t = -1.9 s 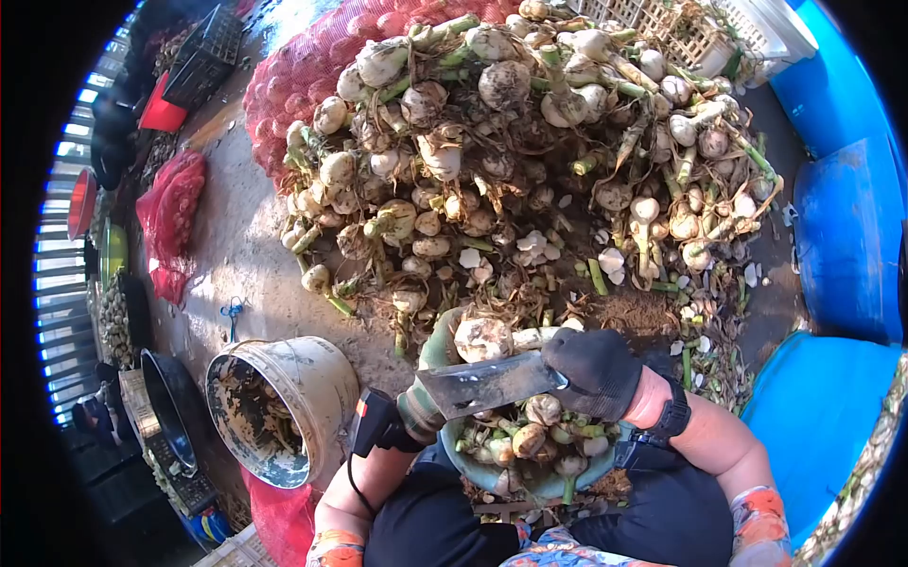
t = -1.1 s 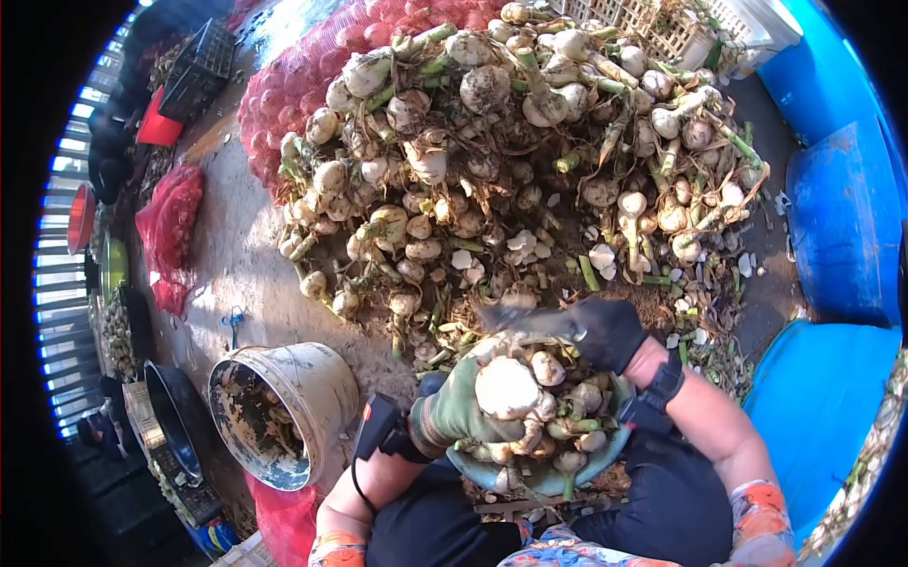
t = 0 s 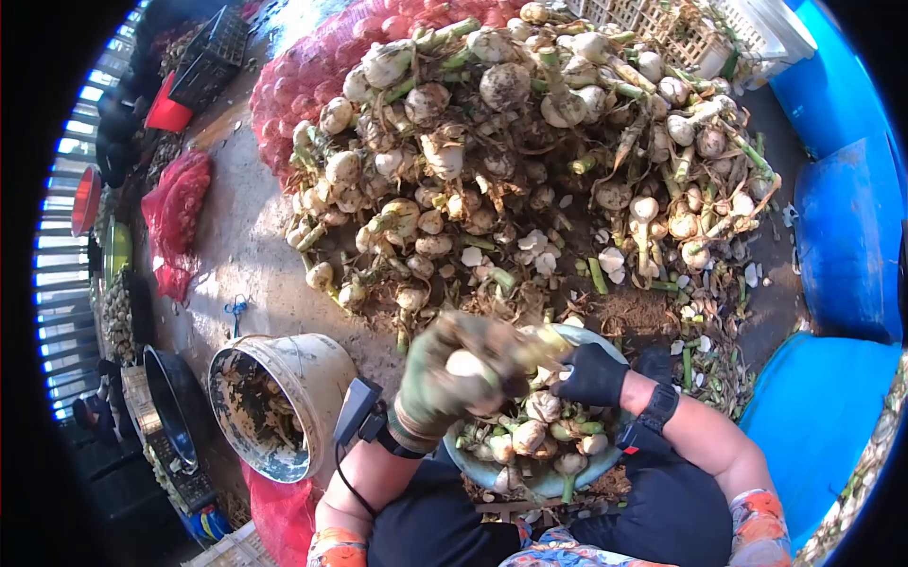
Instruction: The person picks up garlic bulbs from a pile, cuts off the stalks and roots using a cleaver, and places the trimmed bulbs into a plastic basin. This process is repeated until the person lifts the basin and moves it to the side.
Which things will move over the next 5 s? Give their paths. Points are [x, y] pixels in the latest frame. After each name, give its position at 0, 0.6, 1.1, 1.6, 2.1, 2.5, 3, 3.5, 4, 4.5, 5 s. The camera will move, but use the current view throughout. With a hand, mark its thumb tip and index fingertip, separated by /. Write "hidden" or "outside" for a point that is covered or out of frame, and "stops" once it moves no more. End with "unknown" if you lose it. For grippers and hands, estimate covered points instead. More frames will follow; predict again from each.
cleaver: [532, 347] [537, 314] [492, 361] [508, 375] [567, 288] [586, 265] [558, 270] [514, 335] [542, 304] [511, 320] [494, 382]
garlic bulb: [468, 371] [554, 368] [554, 368] [554, 368] [554, 368] [554, 368] [554, 368] hidden hidden hidden hidden
garlic bulb: [411, 296] [427, 296] [489, 325] [501, 345] [455, 293] [448, 319] [477, 340] [405, 319] [506, 406] stops
garlic bulb: hidden hidden [399, 288] [399, 288] [399, 288] [399, 288] [399, 288] [399, 288] [399, 288] [430, 294] [499, 339]
left hand: [484, 384]/[493, 352] [430, 308]/[420, 292] [473, 321]/[493, 311] [501, 340]/[521, 335] [445, 308]/[483, 284] [414, 313]/[468, 309] [467, 337]/[483, 338] [425, 344]/[441, 275] [408, 300]/[365, 294] [447, 309]/[430, 287] [471, 331]/[504, 326]
right hand: [554, 381]/[547, 361] [561, 364]/[562, 346] [554, 360]/[556, 348] [561, 367]/[557, 353] [570, 353]/[580, 350] [552, 353]/[562, 337] [558, 339]/[566, 322] [541, 387]/[552, 373] [556, 367]/[560, 352] [549, 359]/[559, 343] [556, 378]/[554, 355]

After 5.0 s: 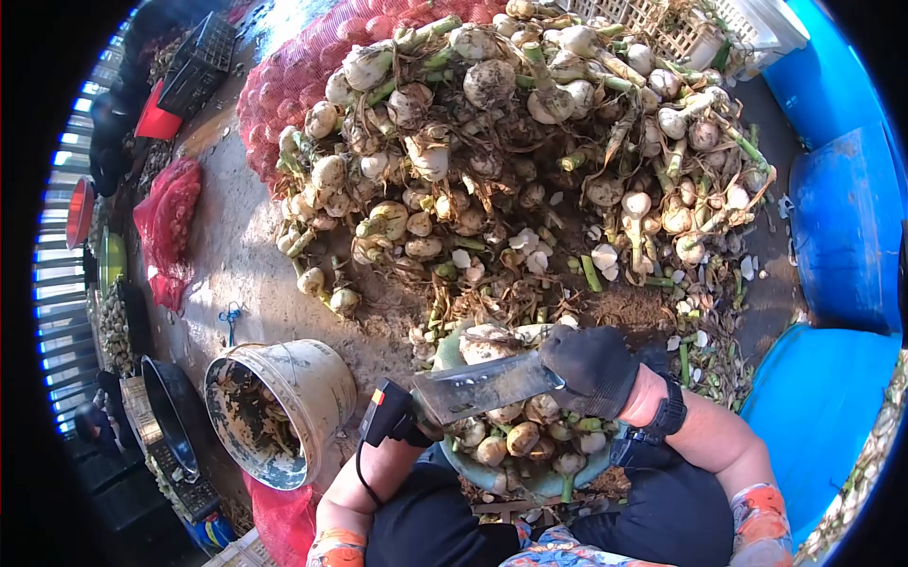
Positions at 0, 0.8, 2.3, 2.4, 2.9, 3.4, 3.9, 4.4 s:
cleaver: [485, 387] [550, 304] [524, 320] [524, 318] [517, 318] [491, 366] [499, 395] [557, 298]
garlic bulb: [488, 344] [471, 328] [501, 408] [501, 408] [501, 408] [501, 408] hidden hidden
garlic bulb: [343, 301] [343, 301] [335, 297] [341, 297] [407, 308] [472, 331] [493, 356] [497, 399]
left hand: [461, 335]/[495, 330] [474, 334]/[493, 325] [359, 303]/[349, 289] [367, 302]/[358, 293] [425, 329]/[391, 306] [432, 295]/[483, 319] [473, 324]/[510, 344] [498, 370]/[524, 367]
right hand: [549, 382]/[545, 359] [563, 362]/[574, 360] [547, 380]/[542, 352] [548, 382]/[542, 351] [545, 375]/[540, 348] [552, 378]/[544, 359] [554, 392]/[551, 368] [591, 329]/[594, 325]

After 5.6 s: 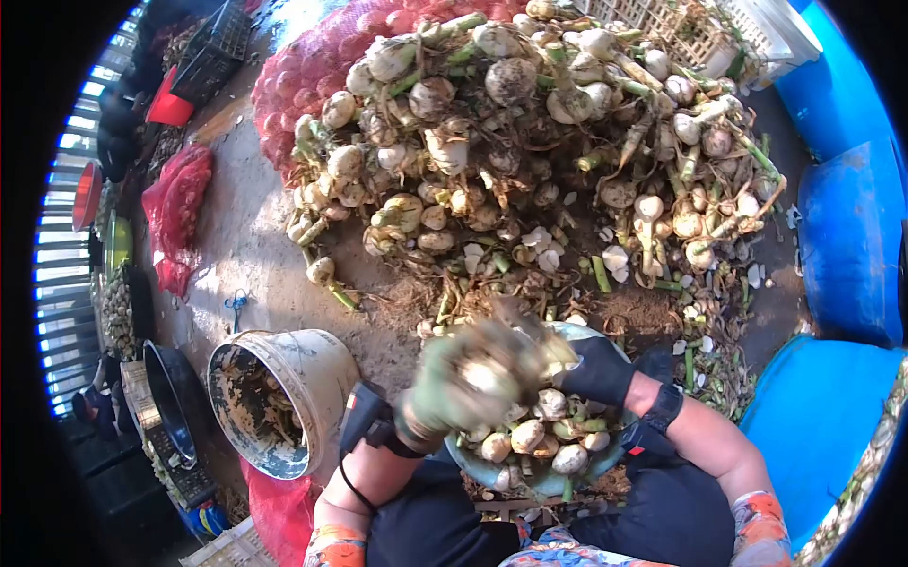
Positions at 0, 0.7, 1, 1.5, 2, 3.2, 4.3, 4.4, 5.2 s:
cleaver: [528, 326] [547, 322] [542, 321] [502, 385] [515, 385] [560, 300] [545, 317] [541, 318] [512, 373]
garlic bulb: [482, 374] [549, 405] [549, 405] [549, 405] [549, 405] [549, 405] hidden hidden hidden
garlic bulb: [321, 269] [322, 268] [362, 272] [503, 340] [514, 349] [475, 327] [521, 367] stops
garlic bulb: [402, 213] [402, 213] [402, 213] [402, 213] [402, 213] [402, 213] [409, 270] [416, 273] [511, 332]
left hand: [504, 390]/[511, 361] [340, 277]/[313, 270] [384, 283]/[370, 259] [475, 306]/[520, 314] [522, 373]/[537, 345] [472, 335]/[492, 311] [414, 276]/[395, 248] [437, 279]/[411, 250] [469, 296]/[525, 312]
right hand: [550, 374]/[548, 362] [568, 370]/[566, 351] [566, 370]/[565, 346] [570, 384]/[565, 365] [567, 376]/[564, 365] [560, 357]/[563, 350] [562, 366]/[559, 343] [560, 365]/[557, 343] [573, 376]/[574, 360]

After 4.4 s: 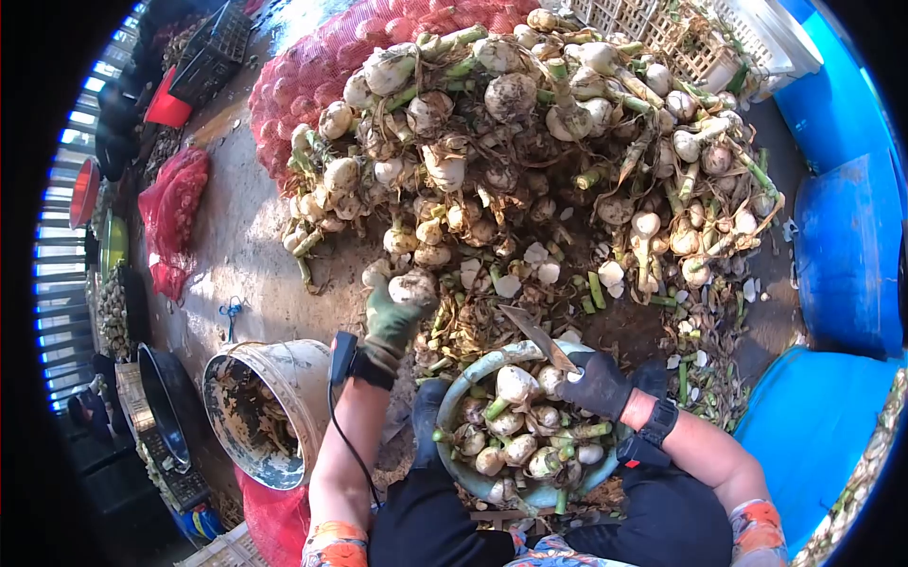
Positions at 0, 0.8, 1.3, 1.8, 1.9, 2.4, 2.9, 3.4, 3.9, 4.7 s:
cleaver: [536, 336] [507, 394] [504, 409] [562, 314] [567, 311] [549, 341] [502, 393] [559, 305] [533, 311] [536, 319]
garlic bulb: [411, 289] [506, 351] [521, 364] [541, 403] [523, 381] [527, 408] [470, 308] [496, 352] [478, 350] [432, 333]
left hand: [433, 296]/[407, 266] [465, 315]/[520, 333] [502, 342]/[543, 358] [554, 461]/[570, 378] [549, 445]/[546, 362] [546, 450]/[566, 381] [427, 308]/[483, 280] [508, 362]/[523, 325] [478, 358]/[499, 331] [431, 355]/[450, 282]
right hand: [554, 383]/[552, 361] [567, 398]/[569, 382] [570, 408]/[571, 384] [596, 350]/[602, 349] [597, 354]/[604, 350] [579, 374]/[585, 358] [542, 414]/[545, 407] [571, 357]/[575, 354] [560, 366]/[566, 357] [559, 372]/[561, 357]

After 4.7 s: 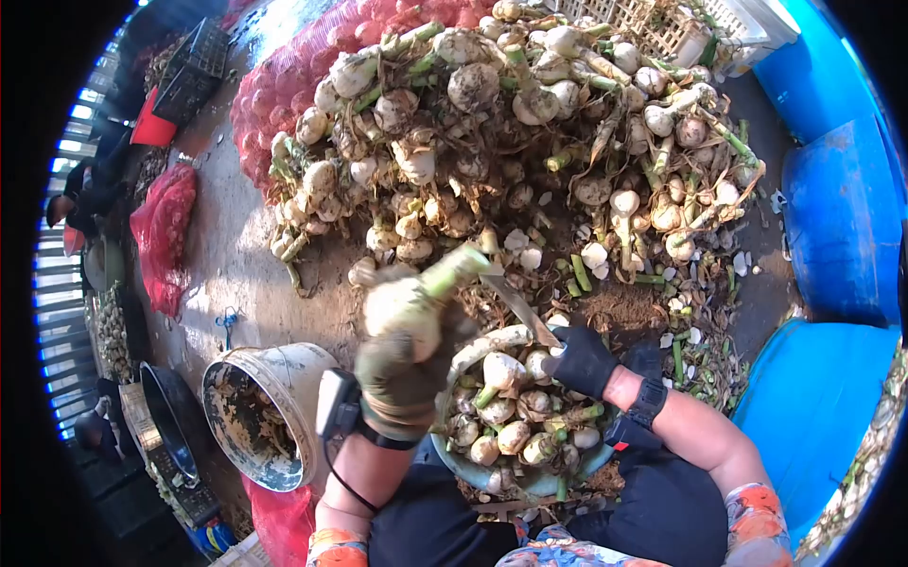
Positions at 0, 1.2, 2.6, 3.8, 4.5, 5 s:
cleaver: [516, 303] [508, 354] [559, 291] [543, 274] [526, 307] [529, 314]
garlic bulb: [402, 318] [542, 429] stops
garlic bulb: [363, 271] [372, 274] [478, 390] [451, 327] [439, 353] [503, 372]
left hand: [394, 336]/[413, 266] [385, 268]/[369, 257] [500, 429]/[510, 373] [402, 326]/[462, 295] [438, 376]/[451, 333] [424, 284]/[410, 262]
right hand: [543, 355]/[544, 340] [549, 376]/[554, 366] [580, 322]/[584, 319] [533, 373]/[531, 345] [551, 372]/[549, 360] [551, 372]/[547, 349]

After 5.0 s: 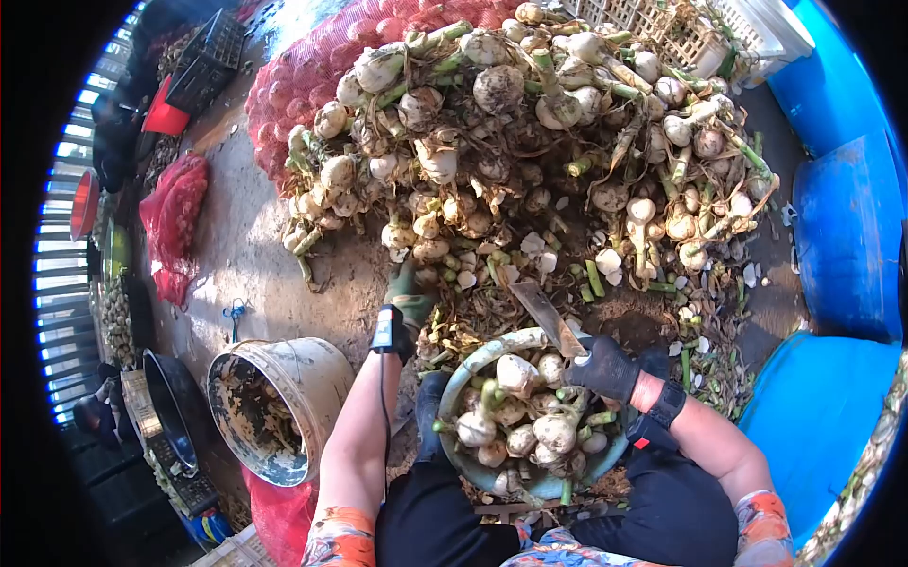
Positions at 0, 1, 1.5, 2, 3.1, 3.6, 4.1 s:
cleaver: [545, 318] [498, 376] [519, 390] [523, 316] [557, 295] [578, 288] [578, 288]
garlic bulb: [421, 276] [504, 336] [524, 361] [544, 367] [505, 391] hidden hidden
left hand: [438, 284]/[425, 261] [467, 295]/[517, 320] [544, 381]/[555, 355] [544, 385]/[548, 347] [531, 398]/[528, 386] [439, 378]/[442, 367] [445, 401]/[458, 404]
right hand: [565, 375]/[561, 353] [559, 379]/[562, 361] [570, 374]/[567, 361] [549, 384]/[573, 358] [595, 327]/[604, 323] [622, 363]/[629, 353] [618, 416]/[629, 404]

